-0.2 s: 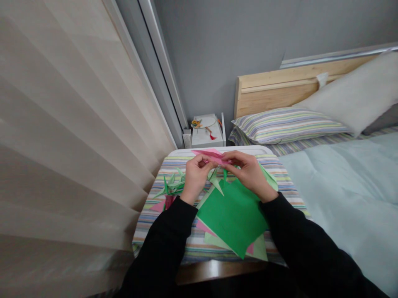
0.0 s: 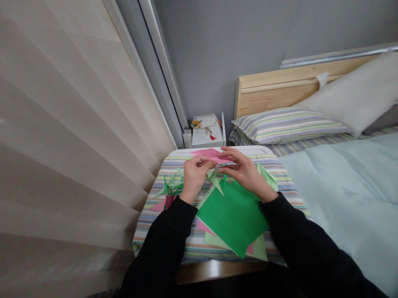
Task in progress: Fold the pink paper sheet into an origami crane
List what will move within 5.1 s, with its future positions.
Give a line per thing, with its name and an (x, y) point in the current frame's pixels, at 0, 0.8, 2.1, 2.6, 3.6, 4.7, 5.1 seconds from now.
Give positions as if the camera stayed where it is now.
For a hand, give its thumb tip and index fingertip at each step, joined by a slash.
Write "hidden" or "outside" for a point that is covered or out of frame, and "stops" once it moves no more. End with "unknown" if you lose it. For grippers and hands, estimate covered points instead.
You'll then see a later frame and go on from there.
right hand: (219, 170)/(217, 158) (219, 168)/(220, 165) (221, 165)/(226, 169) (220, 164)/(227, 169) (220, 162)/(227, 162) (223, 159)/(231, 160) (223, 159)/(230, 159)

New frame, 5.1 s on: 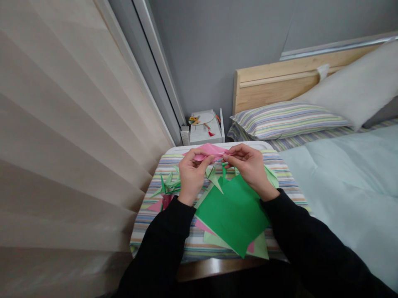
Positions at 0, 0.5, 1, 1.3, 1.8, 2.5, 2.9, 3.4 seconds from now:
pink folded origami paper: (210, 151) (210, 152) (210, 151) (212, 152) (211, 151) (215, 156) (221, 160) (220, 165)
left hand: (214, 155)/(208, 155) (214, 155)/(207, 155) (214, 155)/(207, 155) (216, 156)/(209, 156) (214, 154)/(206, 155) (221, 160)/(203, 141) (223, 161)/(218, 166) (216, 157)/(213, 170)
right hand: (222, 156)/(229, 155) (223, 155)/(229, 157) (224, 155)/(230, 149) (223, 155)/(230, 148) (229, 150)/(230, 150) (217, 166)/(220, 155) (217, 168)/(222, 166) (215, 170)/(219, 171)

